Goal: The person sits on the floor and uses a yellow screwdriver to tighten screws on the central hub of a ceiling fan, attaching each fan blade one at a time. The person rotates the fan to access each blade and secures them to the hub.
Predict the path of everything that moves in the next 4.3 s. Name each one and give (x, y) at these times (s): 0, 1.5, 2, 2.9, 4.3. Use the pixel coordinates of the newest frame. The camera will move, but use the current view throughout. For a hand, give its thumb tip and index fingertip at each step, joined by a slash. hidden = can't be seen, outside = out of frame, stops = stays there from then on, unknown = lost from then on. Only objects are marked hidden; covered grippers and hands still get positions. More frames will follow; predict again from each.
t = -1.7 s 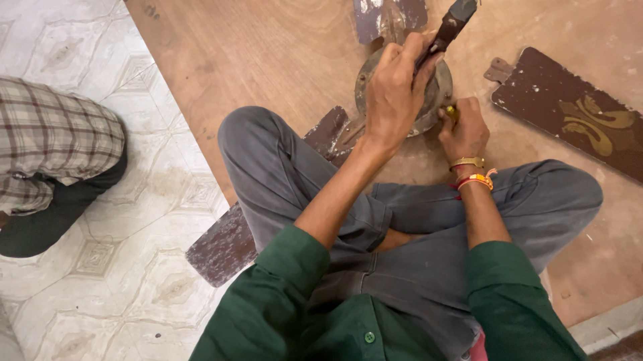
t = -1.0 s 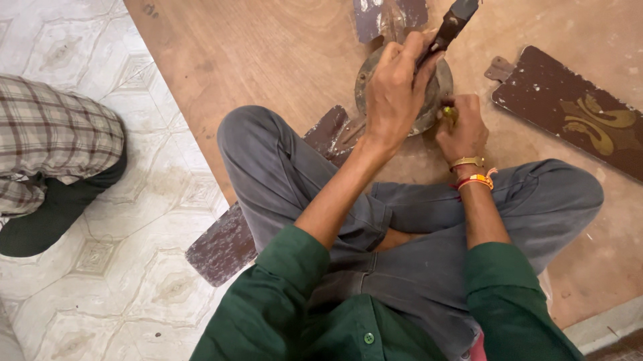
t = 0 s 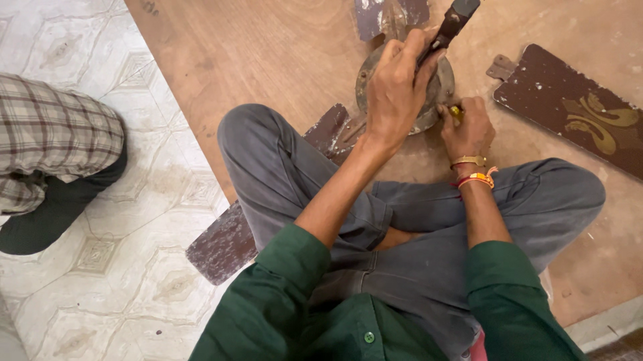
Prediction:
yellow screwdriver: (455, 111) (457, 113) (451, 112) (459, 109) (443, 120)
left hand: (437, 52)/(431, 29) (439, 50)/(429, 34) (438, 52)/(429, 34) (436, 49)/(427, 35) (407, 33)/(391, 18)
right hand: (442, 107)/(454, 106) (442, 107)/(451, 103) (450, 111)/(445, 104) (450, 109)/(456, 103) (440, 129)/(445, 121)

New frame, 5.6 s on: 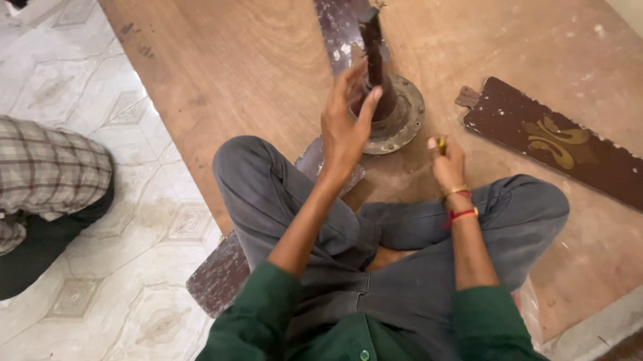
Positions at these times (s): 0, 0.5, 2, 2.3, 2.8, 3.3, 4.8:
yellow screwdriver: (442, 146) (389, 187) (404, 184) (401, 181) (420, 105) stops
small metal screw: hidden (386, 172) (388, 170) (386, 171) (385, 178) (399, 176) (403, 178)
left hand: (376, 94)/(360, 66) (381, 174)/(385, 164) (384, 173)/(387, 160) (380, 174)/(384, 163) (378, 180)/(385, 181) (393, 178)/(397, 172) (334, 129)/(332, 109)
right hand: (430, 140)/(433, 147) (391, 175)/(384, 176) (396, 168)/(391, 176) (392, 173)/(386, 171) (415, 107)/(426, 101) (420, 106)/(420, 99) (421, 105)/(428, 103)

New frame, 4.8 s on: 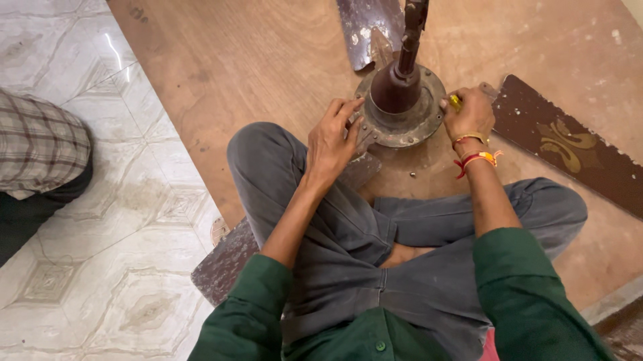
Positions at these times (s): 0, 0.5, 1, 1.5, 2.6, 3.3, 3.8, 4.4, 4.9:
yellow screwdriver: (454, 101) (448, 99) (451, 97) (459, 93) (442, 159) (441, 159) (440, 172) stops
brown fan blade with gold motif: (569, 143) (569, 143) (569, 143) (569, 143) (569, 143) (569, 143) (569, 143) (572, 142) (583, 146)
left hand: (361, 121)/(361, 99) (363, 122)/(363, 100) (364, 122)/(366, 102) (364, 123)/(366, 102) (367, 123)/(368, 105) (369, 126)/(372, 107) (373, 129)/(374, 110) (365, 131)/(366, 107) (420, 152)/(432, 107)
right hand: (441, 100)/(448, 99) (449, 103)/(444, 96) (440, 101)/(447, 96) (441, 102)/(448, 89) (435, 167)/(441, 158) (436, 163)/(440, 150) (502, 132)/(487, 147) (524, 127)/(513, 126) (541, 138)/(529, 137)

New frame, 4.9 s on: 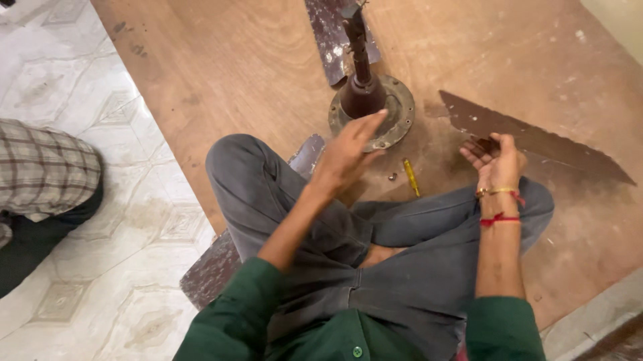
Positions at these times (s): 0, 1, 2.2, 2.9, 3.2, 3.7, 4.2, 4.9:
brown fan blade with gold motif: (527, 138) (524, 122) (516, 118) (514, 133) (510, 137) (518, 136) (520, 141) (518, 142)
left hand: (381, 154)/(384, 111) (423, 115)/(409, 136) (357, 151)/(351, 135) (398, 66)/(397, 32) (410, 81)/(423, 45) (409, 93)/(429, 50) (408, 92)/(423, 52) (406, 95)/(429, 49)
right hand: (502, 137)/(492, 137) (496, 168)/(478, 167) (482, 130)/(478, 133) (469, 141)/(471, 139) (469, 149)/(470, 147) stops

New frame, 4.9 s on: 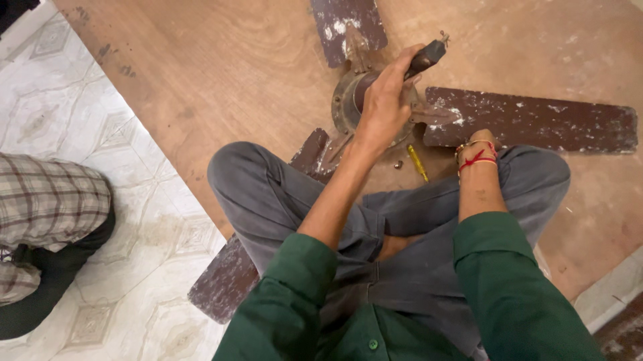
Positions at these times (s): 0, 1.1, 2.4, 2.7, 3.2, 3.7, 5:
small metal screw: (400, 162) (400, 162) (429, 127) hidden hidden hidden hidden
right hand: (480, 132)/(475, 133) (411, 160)/(409, 153) (430, 130)/(436, 123) (420, 122)/(419, 113) (418, 121)/(416, 117) (416, 123)/(420, 119) (413, 122)/(417, 116)

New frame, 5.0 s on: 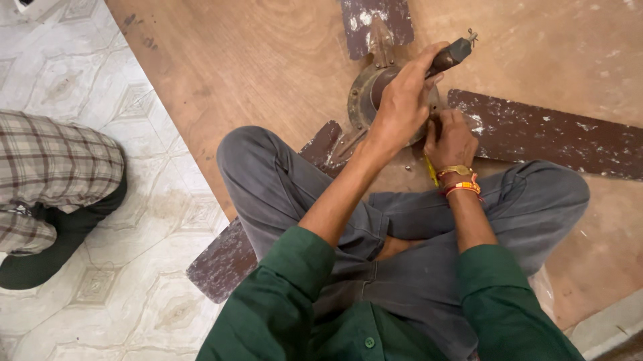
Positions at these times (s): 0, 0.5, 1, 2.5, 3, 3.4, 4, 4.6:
left hand: (421, 91)/(442, 43) (427, 81)/(441, 41) (420, 83)/(434, 40) (430, 78)/(437, 37) (429, 79)/(438, 36) (424, 78)/(436, 34) (418, 80)/(435, 33) (424, 80)/(435, 33)
right hand: (430, 122)/(435, 116) (431, 120)/(434, 118) (430, 122)/(431, 115) (406, 162)/(403, 154) (452, 106)/(456, 98) (437, 102)/(438, 93) (433, 101)/(439, 102) (423, 94)/(439, 97)

